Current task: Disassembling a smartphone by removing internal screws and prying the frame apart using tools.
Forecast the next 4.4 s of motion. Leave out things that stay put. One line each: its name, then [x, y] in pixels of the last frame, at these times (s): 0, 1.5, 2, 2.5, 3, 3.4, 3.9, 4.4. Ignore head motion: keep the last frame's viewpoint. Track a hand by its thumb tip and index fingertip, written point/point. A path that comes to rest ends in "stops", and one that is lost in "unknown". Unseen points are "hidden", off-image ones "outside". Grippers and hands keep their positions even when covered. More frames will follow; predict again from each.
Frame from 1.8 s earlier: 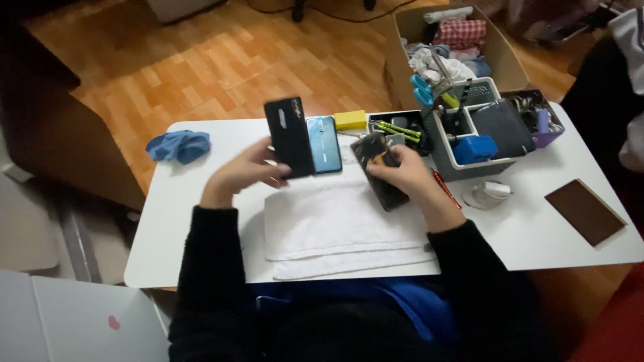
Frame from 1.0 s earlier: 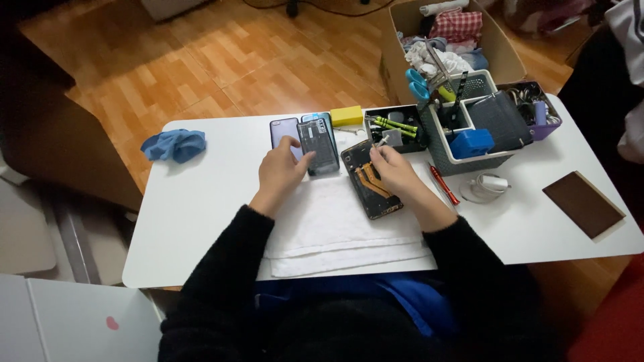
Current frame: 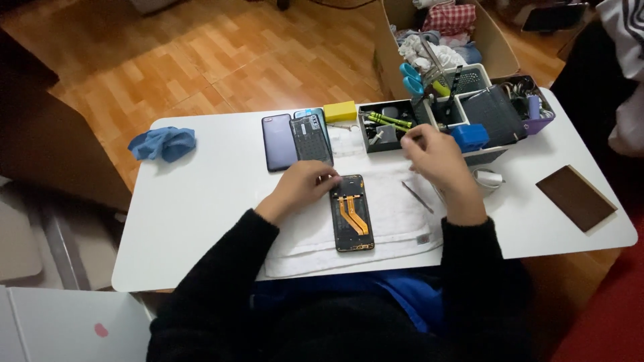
red precision screwdriver: [435, 177] [435, 177] [435, 177] [435, 177] [435, 177] [433, 177] [439, 174] [394, 142]
metal tweezers: [424, 178] [424, 178] [424, 181] [454, 194] stops
left hand: [338, 178]/[338, 175] [304, 171]/[307, 155] [341, 154]/[343, 141] [340, 149]/[343, 145] [341, 153]/[345, 147] [337, 155]/[339, 148] [336, 177]/[339, 173] [342, 184]/[344, 172]
right hand: [404, 142]/[404, 138] [430, 186]/[434, 188] [437, 180]/[443, 188] [420, 191]/[424, 191] [428, 189]/[433, 184] [441, 184]/[447, 186] [448, 176]/[451, 179] [411, 112]/[406, 126]

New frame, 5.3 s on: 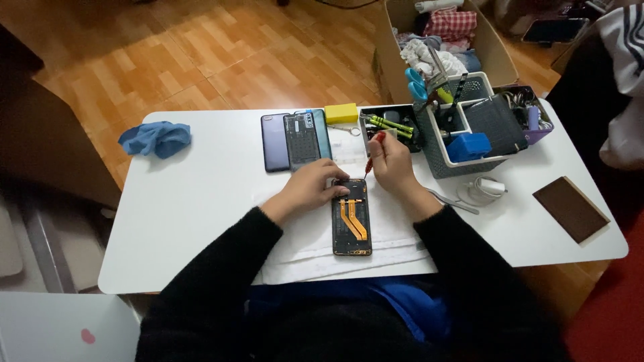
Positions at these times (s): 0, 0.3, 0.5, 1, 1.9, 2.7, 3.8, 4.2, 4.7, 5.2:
red precision screwdriver: [374, 154] [371, 161] [376, 153] [372, 160] [368, 165] [366, 168] [359, 169] stops
left hand: [345, 189]/[346, 178] [371, 179]/[374, 157] [375, 173]/[382, 164] [377, 168]/[378, 171] [373, 178]/[368, 162] [367, 179]/[371, 172] [367, 183]/[356, 164] [361, 177]/[365, 158] [357, 182]/[350, 167] [345, 209]/[316, 186]
right hand: [372, 138]/[371, 149] [366, 152]/[367, 134] [370, 148]/[370, 133] [372, 148]/[367, 137] [364, 157]/[361, 147] [365, 157]/[362, 147] [360, 160]/[356, 150] [361, 160]/[356, 151] [360, 160]/[356, 150] [356, 166]/[356, 149]

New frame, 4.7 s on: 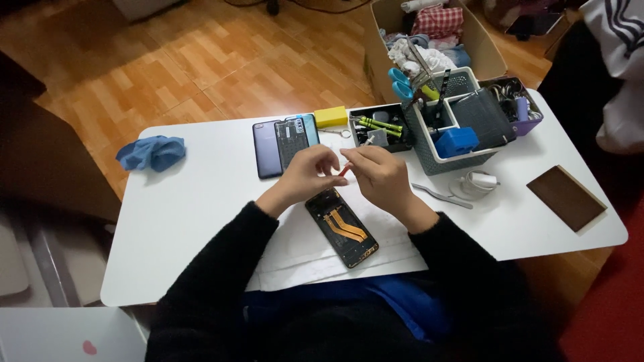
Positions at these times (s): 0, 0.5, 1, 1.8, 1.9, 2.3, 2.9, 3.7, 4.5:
red precision screwdriver: [344, 170] [346, 170] [358, 153] [361, 150] [361, 151] [361, 151] [362, 151] [362, 150] [374, 143]
left hand: [347, 183]/[339, 169] [336, 210]/[307, 190] [342, 213]/[326, 186] [342, 214]/[327, 187] [343, 214]/[327, 187] [341, 215]/[328, 187] [342, 216]/[327, 187] [341, 216]/[328, 187] [350, 185]/[348, 181]
right hand: [346, 161]/[342, 152] [343, 167]/[342, 151] [349, 156]/[353, 167] [348, 156]/[351, 168] [347, 157]/[351, 168] [348, 157]/[350, 168] [351, 154]/[352, 166] [348, 157]/[351, 168] [362, 142]/[360, 154]

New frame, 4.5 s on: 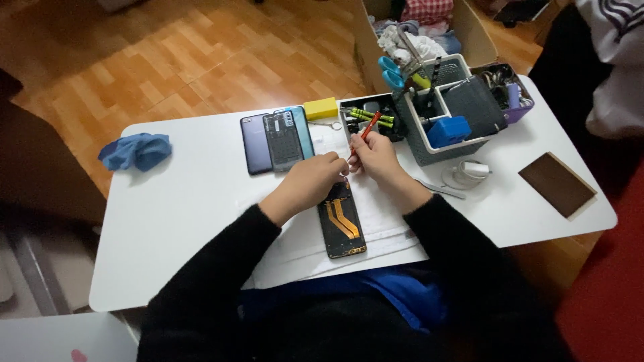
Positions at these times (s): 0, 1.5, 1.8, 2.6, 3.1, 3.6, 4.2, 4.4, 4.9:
red precision screwdriver: [365, 134] [375, 126] stops
right hand: [353, 133]/[351, 145] [361, 128]/[360, 137] stops

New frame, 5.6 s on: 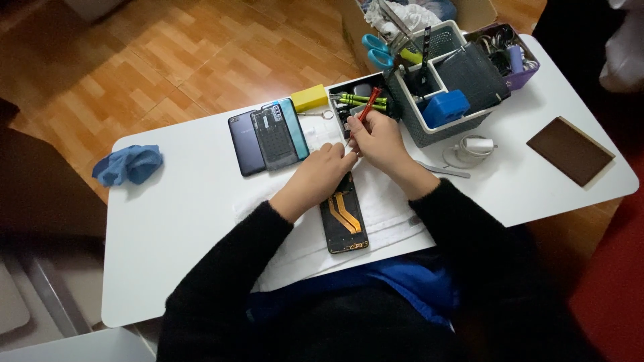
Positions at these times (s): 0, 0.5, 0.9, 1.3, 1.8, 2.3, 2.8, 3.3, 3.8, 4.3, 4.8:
red precision screwdriver: [364, 113] [372, 107] stops
left hand: [344, 166]/[346, 163] [348, 169]/[339, 165] [349, 164]/[338, 168] [354, 154]/[340, 159] [349, 166]/[351, 164] [353, 167]/[352, 166] [353, 166]/[344, 167] [346, 165]/[343, 166] [336, 139]/[331, 142] [339, 131]/[336, 132] [334, 131]/[334, 132]
right hand: [348, 116]/[351, 126] [356, 109]/[356, 121] stops

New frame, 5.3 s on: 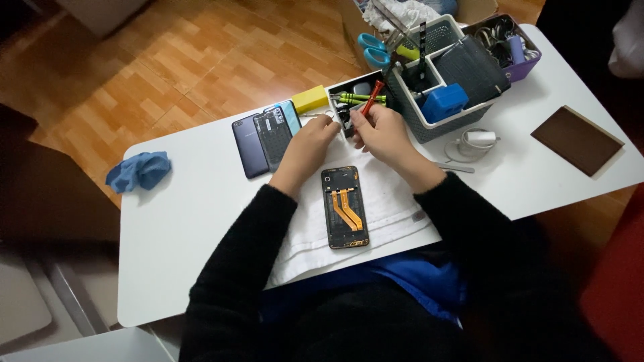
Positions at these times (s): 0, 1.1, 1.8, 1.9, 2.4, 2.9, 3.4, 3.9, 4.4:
red precision screwdriver: [367, 107] [364, 110] [356, 134] [355, 133] [349, 137] [344, 146] [337, 140] [323, 153] [336, 155]
left hand: [332, 134]/[335, 133] [335, 132]/[333, 130] [330, 142]/[334, 136] [330, 149]/[333, 147] [328, 168]/[328, 166] [344, 152]/[350, 140] [346, 153]/[341, 148] [342, 153]/[329, 159] [354, 161]/[341, 163]
right hand: [353, 110]/[354, 123] [349, 114]/[351, 124] [345, 142]/[346, 149] [344, 141]/[346, 149] [340, 149]/[342, 151] [338, 163]/[341, 164] [334, 146]/[330, 124] [317, 159]/[318, 140] [319, 163]/[331, 150]

